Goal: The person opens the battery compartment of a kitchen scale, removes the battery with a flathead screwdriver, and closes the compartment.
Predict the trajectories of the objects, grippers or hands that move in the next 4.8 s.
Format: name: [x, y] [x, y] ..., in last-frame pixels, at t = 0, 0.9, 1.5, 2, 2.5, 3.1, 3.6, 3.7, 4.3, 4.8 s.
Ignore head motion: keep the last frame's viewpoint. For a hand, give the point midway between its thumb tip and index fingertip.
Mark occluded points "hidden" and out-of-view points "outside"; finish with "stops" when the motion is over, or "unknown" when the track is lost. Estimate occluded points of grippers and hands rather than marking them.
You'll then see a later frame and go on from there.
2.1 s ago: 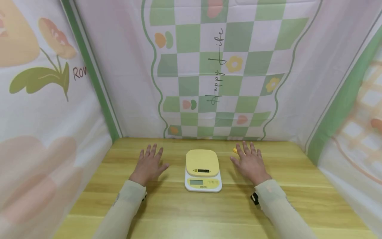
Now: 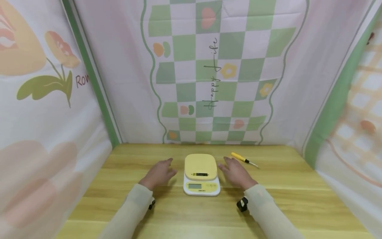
yellow and white kitchen scale: [201, 175] [201, 175] [201, 175] [201, 175] [201, 172] [201, 171] [200, 170] [200, 170] [200, 167] [200, 165]
left hand: [182, 165] [192, 173] [194, 171] [196, 168] [196, 167] [194, 166] [192, 164] [192, 163] [193, 162] [192, 159]
right hand: [229, 160] [224, 168] [220, 167] [220, 166] [223, 162] [221, 163] [223, 162] [224, 162] [224, 160] [225, 157]

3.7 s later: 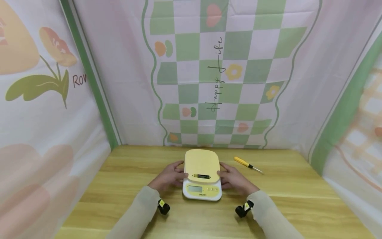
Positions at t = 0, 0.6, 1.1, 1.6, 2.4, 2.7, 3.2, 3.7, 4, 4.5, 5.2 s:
yellow and white kitchen scale: [202, 175] [202, 173] [202, 170] [203, 167] [204, 164] [204, 164] [206, 168] [207, 173] [206, 175] [206, 176] [204, 178]
left hand: [194, 168] [194, 166] [194, 164] [194, 162] [195, 165] [196, 168] [198, 171] [200, 175] [199, 175] [200, 177] [202, 184]
right hand: [227, 167] [227, 165] [228, 162] [229, 159] [228, 162] [228, 166] [230, 170] [230, 174] [229, 176] [227, 177] [225, 179]

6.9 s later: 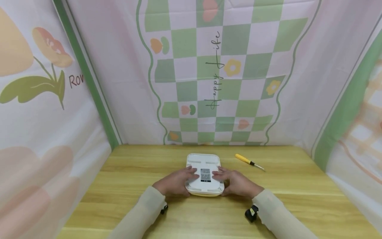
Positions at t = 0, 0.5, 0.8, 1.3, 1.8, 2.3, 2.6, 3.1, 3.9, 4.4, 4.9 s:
left hand: [202, 186] [202, 188] [202, 188] [200, 169] [197, 160] [197, 156] [197, 154] [198, 155] [196, 157] [195, 159] [194, 160]
right hand: [225, 186] [225, 188] [225, 188] [229, 180] [233, 180] [231, 184] [230, 187] stops

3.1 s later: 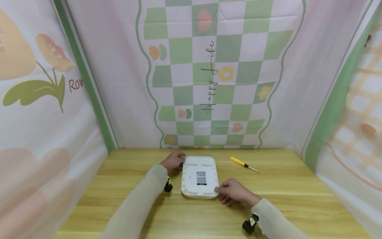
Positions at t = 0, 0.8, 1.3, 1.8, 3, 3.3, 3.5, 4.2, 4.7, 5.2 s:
white battery cover: [192, 178] [192, 180] [192, 181] [193, 182] [195, 184] [196, 184] [196, 185] [200, 186] stops
left hand: [194, 158] [192, 159] [191, 161] [190, 163] [184, 170] [184, 170] [184, 171] [183, 177] [183, 178] [183, 182]
right hand: [224, 191] [225, 191] [225, 191] [225, 189] [227, 183] [227, 182] [227, 181] [228, 177] [227, 175] [227, 173]

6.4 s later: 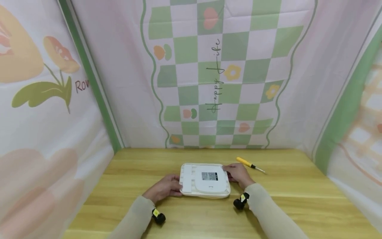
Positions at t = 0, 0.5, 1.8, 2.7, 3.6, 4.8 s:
right hand: [230, 168] [231, 167] [226, 178] [219, 184] stops

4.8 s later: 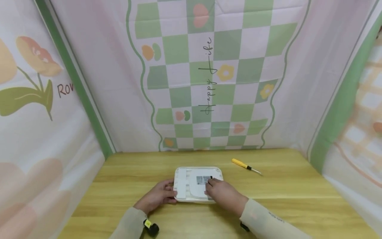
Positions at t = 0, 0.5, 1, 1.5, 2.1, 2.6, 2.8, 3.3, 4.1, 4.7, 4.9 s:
right hand: [214, 190] [218, 188] [218, 189] [215, 191] [216, 193] [216, 192] [216, 191] [215, 191] [213, 185] [212, 181] [212, 180]

